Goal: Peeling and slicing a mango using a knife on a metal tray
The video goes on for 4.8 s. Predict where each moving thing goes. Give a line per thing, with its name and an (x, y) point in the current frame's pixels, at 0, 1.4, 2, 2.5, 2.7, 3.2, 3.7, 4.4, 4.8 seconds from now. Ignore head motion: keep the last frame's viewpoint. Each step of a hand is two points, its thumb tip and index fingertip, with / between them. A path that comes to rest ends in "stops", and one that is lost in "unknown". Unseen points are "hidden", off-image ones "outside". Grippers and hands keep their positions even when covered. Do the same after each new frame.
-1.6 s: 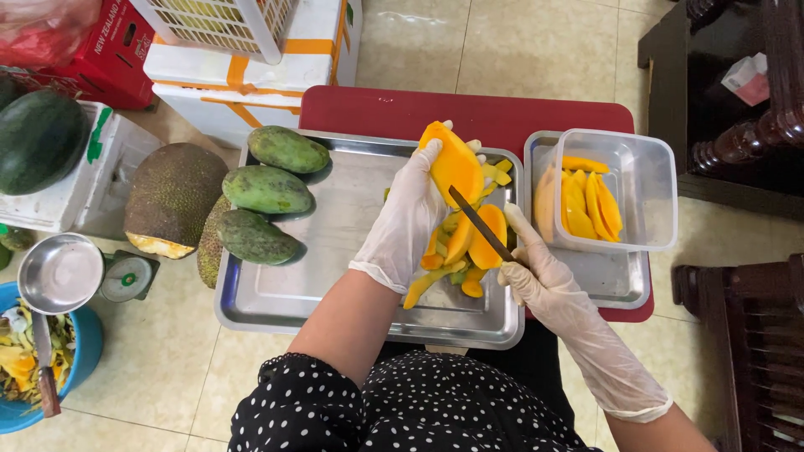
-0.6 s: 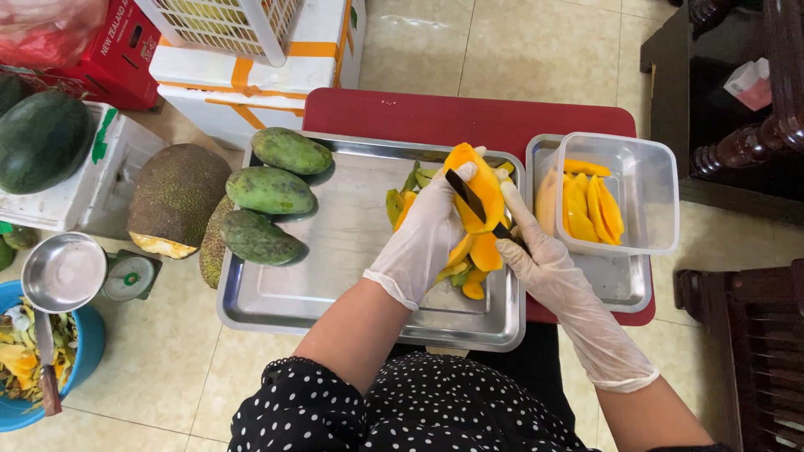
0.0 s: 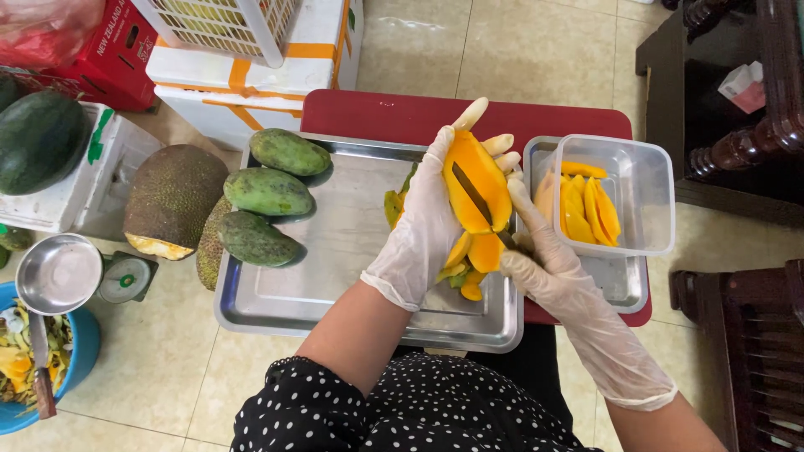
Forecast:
dark-bladed knife with wooden handle: (487, 216) (483, 208) (571, 230) (601, 228) (601, 229) (606, 231) (497, 266) (494, 271) (492, 258)
large peeled mango piece: (477, 183) (482, 222) (497, 224) (477, 220) (470, 216) (465, 212) (453, 200) (448, 198) (464, 209)
left hand: (447, 128)/(479, 106) (463, 160)/(483, 167) (481, 176)/(513, 170) (464, 174)/(494, 164) (453, 173)/(484, 161) (444, 168)/(478, 157) (435, 156)/(467, 143) (426, 152)/(458, 139) (446, 162)/(479, 149)
right hand: (505, 256)/(519, 187) (489, 242)/(507, 188) (568, 226)/(564, 214) (604, 206)/(590, 221) (615, 203)/(588, 213) (610, 214)/(591, 224) (506, 287)/(509, 232) (505, 291)/(502, 242) (498, 275)/(499, 228)

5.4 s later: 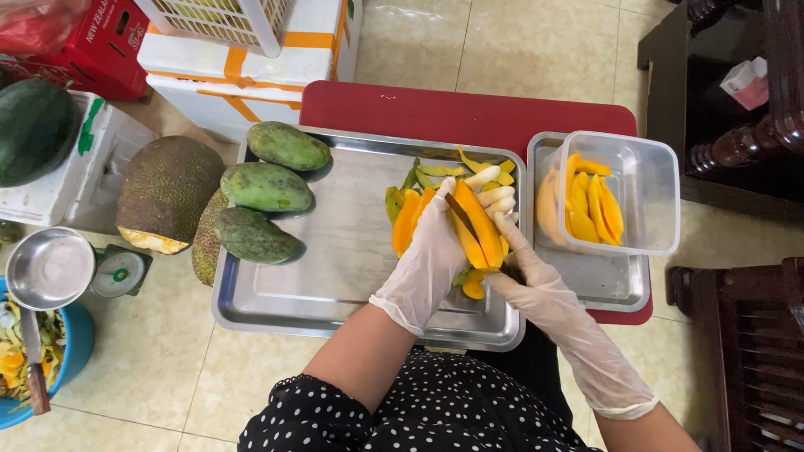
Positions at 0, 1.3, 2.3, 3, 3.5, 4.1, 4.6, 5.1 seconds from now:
dark-bladed knife with wooden handle: (476, 236) (484, 252) (610, 256) (647, 281) (577, 267) (566, 277) (571, 280) (571, 283)
large peeled mango piece: (475, 226) (468, 227) (516, 196) (594, 210) (588, 178) stops
narrow mango slice: (462, 241) (462, 241) (462, 241) (462, 241) (462, 241) (477, 212) (474, 214) (470, 216)
left hand: (452, 181)/(491, 171) (432, 172)/(479, 169) (524, 154)/(526, 140) (614, 166)/(627, 121) (471, 164)/(474, 165) (474, 266)/(495, 197) (476, 253)/(490, 189) (472, 243)/(482, 186)
right hand: (483, 273)/(496, 214) (468, 264)/(481, 211) (607, 268)/(591, 233) (642, 288)/(633, 255) (570, 279)/(580, 232) (560, 285)/(554, 252) (563, 287)/(557, 255) (563, 291)/(557, 256)

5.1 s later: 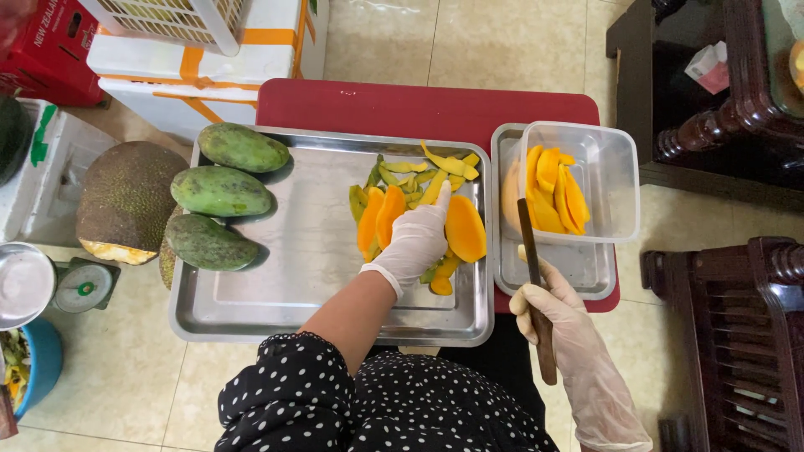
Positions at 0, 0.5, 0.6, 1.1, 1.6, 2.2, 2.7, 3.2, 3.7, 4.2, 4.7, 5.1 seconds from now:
dark-bladed knife with wooden handle: (534, 279) (542, 276) (548, 276) (605, 288) (566, 273) (498, 276) (496, 267) (481, 228) (451, 231) (434, 210) (435, 220) (426, 197)
oval peeled mango piece: (465, 229) (465, 229) (465, 229) (465, 229) (465, 229) (464, 225) (458, 221) (404, 165) (373, 167) (388, 187) (384, 202) (401, 225)
narrow mango slice: (431, 214) (427, 216) (435, 205) (578, 188) (583, 192) stops
left hand: (439, 241)/(447, 183) (415, 219)/(420, 163) (429, 207)/(425, 160) (578, 184)/(567, 145) (469, 173)/(468, 155) (451, 211)/(446, 207) (446, 200)/(438, 196) (405, 128)/(405, 123) (392, 124)/(388, 122) (417, 139)/(411, 131) (416, 155)/(425, 139) (426, 187)/(432, 174)
right hand: (526, 287)/(520, 252) (534, 286)/(526, 250) (538, 287)/(535, 251) (595, 294)/(592, 263) (548, 284)/(555, 249) (482, 241)/(497, 202) (482, 235)/(487, 202) (469, 226)/(484, 172) (456, 249)/(466, 198) (437, 231)/(449, 171) (426, 248)/(439, 171) (425, 233)/(438, 168)

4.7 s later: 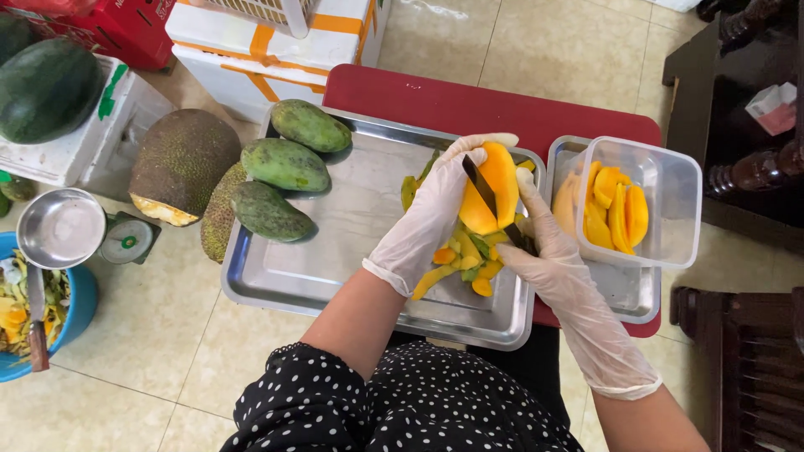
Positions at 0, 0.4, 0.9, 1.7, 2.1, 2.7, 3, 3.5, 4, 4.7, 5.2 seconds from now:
dark-bladed knife with wooden handle: (502, 218) (494, 195) (534, 208) (686, 188) (515, 254) (509, 255) (508, 248) (490, 218) (494, 209) (494, 230) (513, 249)
oval peeled mango piece: (490, 188) (484, 216) (493, 229) (483, 214) (482, 190) (478, 186) (485, 188) (492, 209) (494, 213) stops
left hand: (494, 153)/(502, 139) (490, 186)/(496, 175) (509, 203)/(517, 195) (466, 181)/(491, 169) (468, 154)/(494, 145) (465, 145)/(493, 138) (476, 145)/(501, 147) (486, 164)/(504, 163) (485, 175)/(504, 174) (479, 167)/(505, 170) (462, 167)/(502, 173)
right hand: (489, 245)/(514, 172) (488, 230)/(508, 170) (514, 224)/(539, 164) (672, 213)/(699, 156) (518, 276)/(532, 219) (512, 271)/(520, 224) (506, 265)/(514, 218) (498, 256)/(514, 205) (496, 243)/(512, 186) (488, 245)/(508, 190) (483, 247)/(510, 188)

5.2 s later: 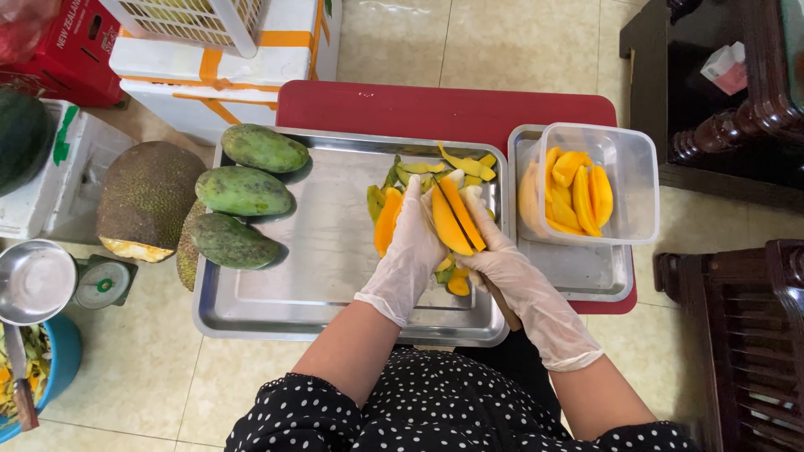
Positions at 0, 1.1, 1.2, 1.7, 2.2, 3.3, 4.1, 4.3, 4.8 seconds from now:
dark-bladed knife with wooden handle: (475, 249) (655, 259) (653, 262) (559, 261) (495, 269) (468, 267) (473, 257) (485, 237) (483, 265)
oval peeled mango piece: (456, 217) (578, 190) (590, 191) (595, 180) stops
dark green whole mango: (236, 242) (236, 242) (236, 242) (236, 242) (236, 242) (228, 234) (332, 223) (393, 225) (432, 212)
left hand: (417, 172)/(459, 172) (576, 138)/(575, 149) (590, 129)/(585, 148) (419, 137)/(418, 121) (377, 209)/(376, 208) (253, 223)/(152, 213) (329, 217)/(300, 186) (412, 235)/(359, 164) (445, 245)/(424, 161)
right hand: (444, 251)/(465, 187) (640, 263)/(648, 234) (639, 268)/(649, 228) (541, 275)/(558, 216) (482, 277)/(492, 228) (459, 282)/(481, 220) (460, 272)/(465, 220) (470, 243)/(477, 202) (485, 285)/(496, 221)

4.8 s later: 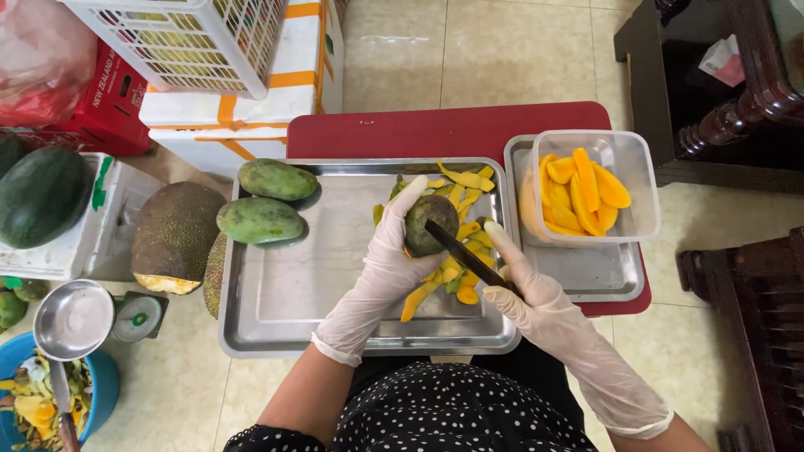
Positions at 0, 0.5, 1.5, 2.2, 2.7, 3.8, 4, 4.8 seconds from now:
dark-bladed knife with wooden handle: (484, 271) (483, 273) (437, 281) (451, 250) (466, 238) (463, 275) (454, 270) (450, 257)
dark green whole mango: (431, 225) (426, 232) (429, 248) (436, 242) (441, 256) (412, 246) (407, 245) (405, 249)
left hand: (446, 255)/(419, 178) (443, 257)/(420, 183) (411, 216)/(436, 219) (416, 201)/(426, 216) (430, 212)/(442, 222) (404, 206)/(417, 214) (397, 199)/(417, 209) (394, 207)/(409, 211)
right hand: (487, 290)/(493, 229) (479, 284)/(487, 218) (445, 297)/(445, 242) (449, 272)/(462, 205) (457, 254)/(464, 197) (464, 298)/(463, 235) (454, 290)/(454, 229) (439, 268)/(440, 217)

